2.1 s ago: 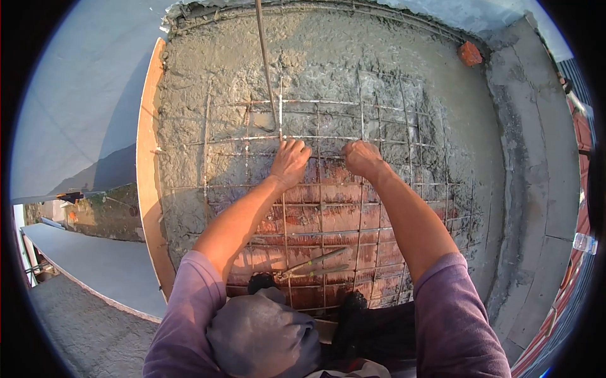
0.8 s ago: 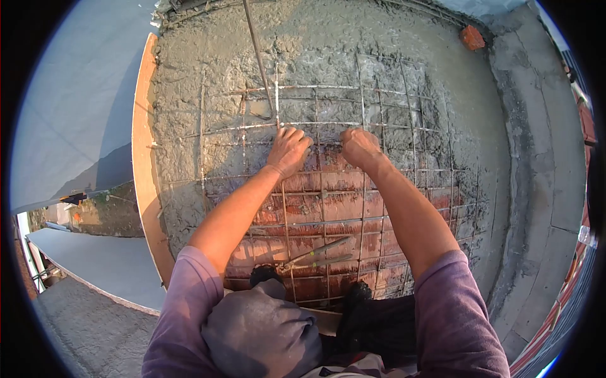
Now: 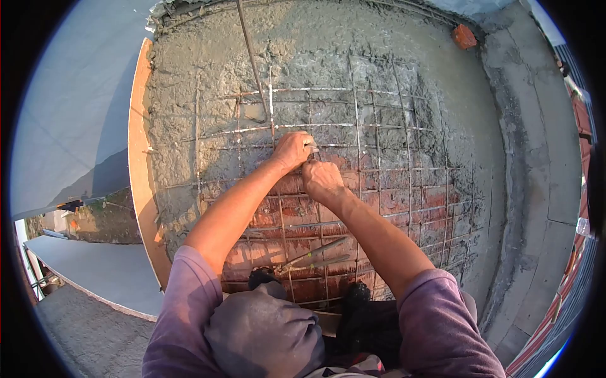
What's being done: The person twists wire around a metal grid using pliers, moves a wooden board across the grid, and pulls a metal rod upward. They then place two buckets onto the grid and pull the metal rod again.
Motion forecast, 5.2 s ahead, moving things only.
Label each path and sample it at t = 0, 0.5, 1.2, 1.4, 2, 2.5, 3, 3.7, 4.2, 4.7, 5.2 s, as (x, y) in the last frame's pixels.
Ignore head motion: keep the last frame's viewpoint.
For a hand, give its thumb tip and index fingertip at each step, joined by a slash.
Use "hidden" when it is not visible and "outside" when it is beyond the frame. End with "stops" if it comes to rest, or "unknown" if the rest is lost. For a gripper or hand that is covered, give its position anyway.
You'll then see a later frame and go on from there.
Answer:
long metal pliers: (311, 257) (311, 257) (309, 265) (312, 262) (368, 153) (335, 138) (350, 152) (351, 147) (357, 148) stops
left hand: (312, 149)/(311, 145) (310, 147)/(311, 141) (306, 148)/(310, 143) (304, 151)/(308, 146) (316, 172)/(315, 148) (329, 188)/(334, 159) (339, 160)/(342, 139) (351, 156)/(346, 134) (354, 159)/(355, 135) (348, 158)/(348, 136) (341, 157)/(345, 139)
right hand: (309, 176)/(310, 175) (329, 156)/(332, 156) (326, 261)/(320, 250) (334, 263)/(328, 250) (405, 160)/(399, 158) (357, 133)/(350, 120) (361, 160)/(364, 149) (371, 161)/(376, 154) (372, 163)/(375, 161) (368, 167)/(377, 165) (364, 178)/(373, 171)

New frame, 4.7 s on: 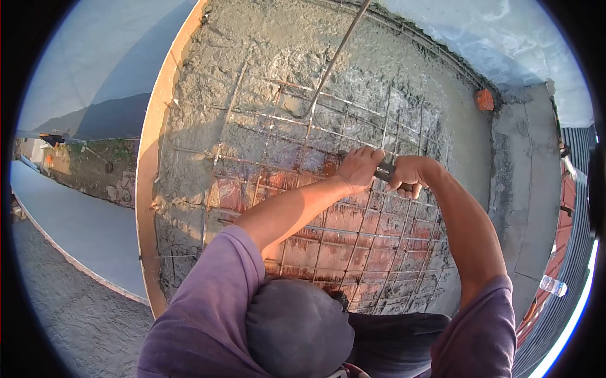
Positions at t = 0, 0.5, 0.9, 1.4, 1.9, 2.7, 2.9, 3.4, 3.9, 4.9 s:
long metal pliers: (382, 170) (378, 172) (375, 178) (368, 211) (364, 229) stops
thin tie wire: hidden hidden hidden (354, 196) (346, 201) (304, 201) (321, 196) (299, 146) (281, 137) (275, 133)
left hand: (371, 176)/(378, 157) (362, 173)/(372, 158) (358, 184)/(367, 172) (348, 208)/(348, 204) (351, 204)/(345, 204) (288, 201)/(284, 207) (298, 198)/(300, 200) (278, 149)/(270, 149) (257, 145)/(257, 135) (254, 139)/(257, 131)
right hand: (391, 188)/(398, 189) (387, 197)/(393, 193) (385, 192)/(396, 195) (381, 228)/(383, 235) (353, 217)/(352, 203) (333, 209)/(335, 203) (346, 196)/(346, 196) (329, 151)/(324, 147) (310, 134)/(310, 134) (293, 132)/(288, 130)

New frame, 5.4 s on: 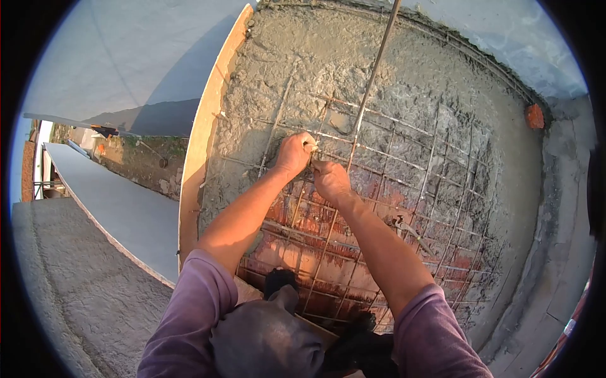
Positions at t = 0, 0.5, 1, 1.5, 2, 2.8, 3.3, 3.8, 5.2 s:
long metal pliers: (413, 236) (413, 236) (413, 236) (402, 249) (384, 186) (347, 140) (351, 166) (358, 162) (363, 162)
thin tie wire: (314, 155) (317, 143) (317, 151) (312, 151) (342, 168) hidden hidden hidden hidden
left hand: (312, 145)/(312, 142) (310, 153)/(315, 139) (312, 152)/(313, 142) (307, 157)/(308, 143) (338, 165)/(341, 169) (340, 167)/(339, 164) (332, 176)/(328, 149) (353, 164)/(351, 145) (357, 169)/(356, 149)
right hand: (316, 170)/(314, 165) (332, 150)/(333, 147) (359, 192)/(374, 181) (398, 260)/(416, 222) (388, 225)/(390, 210) (351, 146)/(346, 126) (348, 196)/(356, 186) (350, 188)/(365, 180) (366, 183)/(375, 181)

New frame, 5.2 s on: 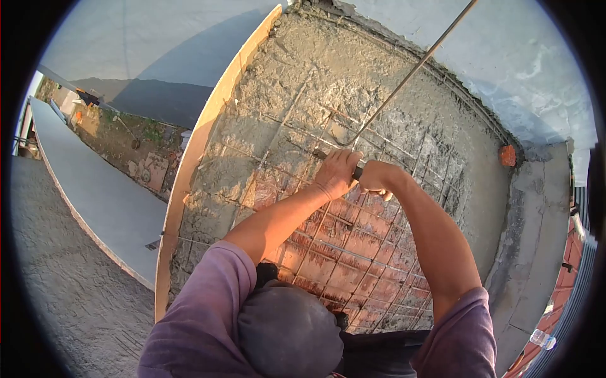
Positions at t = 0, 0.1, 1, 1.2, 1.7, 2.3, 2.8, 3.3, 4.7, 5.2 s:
long metal pliers: (356, 172) (357, 175) (347, 174) (349, 184) (384, 243) (502, 316) outside hidden hidden hidden
thin tie wire: hidden hidden hidden hidden (379, 215) (473, 230) hidden hidden hidden hidden
left hand: (355, 175)/(359, 158) (352, 175)/(356, 160) (341, 177)/(349, 158) (342, 182)/(348, 165) (387, 202)/(387, 201) (485, 214)/(474, 220) unknown
right hand: (362, 189)/(369, 188) (360, 195)/(366, 195) (347, 182)/(354, 192) (356, 191)/(359, 204) (393, 269)/(390, 253) (495, 333)/(496, 323) unknown

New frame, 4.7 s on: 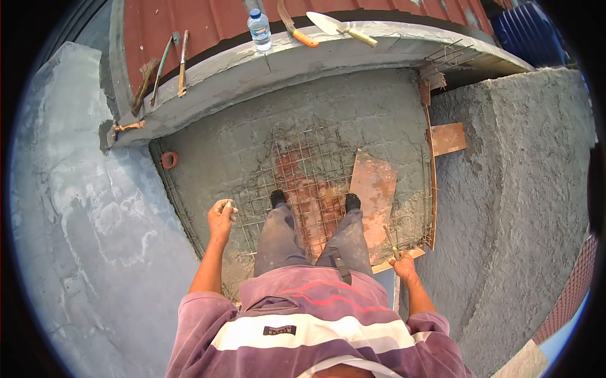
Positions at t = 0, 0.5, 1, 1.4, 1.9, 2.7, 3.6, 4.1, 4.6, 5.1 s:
long metal pliers: (393, 247) (316, 218) (243, 218) (243, 216) (245, 216) (257, 214) (196, 187) (245, 191) (326, 217) (342, 222)
reddish plywood board: (372, 200) (372, 200) (372, 200) (367, 197) (340, 202) (327, 205) stops
left hand: (230, 204)/(233, 203) (297, 225)/(294, 228) (249, 218)/(248, 222) (253, 212)/(253, 217) (252, 216)/(252, 219) (264, 213)/(263, 218) (199, 183)/(198, 189) (257, 192)/(255, 200) (330, 236)/(320, 225) (346, 235)/(337, 223)
right hand: (389, 262)/(396, 256) (311, 240)/(326, 226) (342, 207)/(347, 207) (350, 197)/(356, 195) (321, 212)/(327, 207) (350, 225)/(358, 226) (357, 296)/(359, 298) (356, 269)/(360, 269) (352, 281)/(354, 283) (345, 286)/(340, 290)

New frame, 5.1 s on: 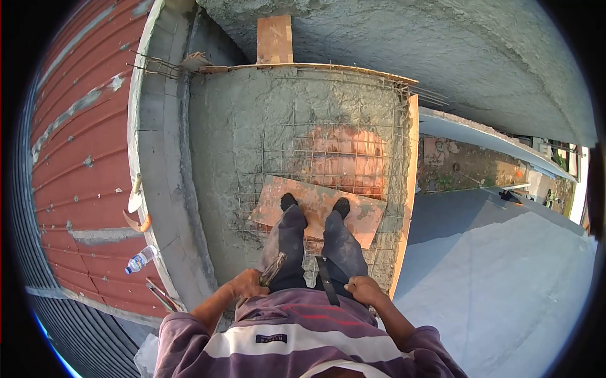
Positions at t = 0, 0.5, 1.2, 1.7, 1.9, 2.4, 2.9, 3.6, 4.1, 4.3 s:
long metal pliers: (269, 273) (279, 208) (360, 162) (361, 182) stops
thin tie wire: hidden hidden (328, 149) (337, 162) (334, 162) (331, 163) (331, 169) (325, 163) stops
left hand: (267, 291)/(259, 288) (289, 214)/(280, 218) (330, 146)/(327, 151) (337, 165)/(333, 168) (329, 164)/(326, 165) (325, 158)/(322, 158) (323, 171)/(324, 169) (317, 178)/(318, 171) stops
right hand: (346, 286)/(352, 288) (329, 229)/(332, 204) (357, 172)/(362, 166) (344, 164)/(340, 160) (340, 164)/(340, 165) (337, 166)/(338, 167) (338, 171)/(337, 171) (336, 169)/(334, 169) (333, 172)/(332, 172) (331, 173)/(330, 173)

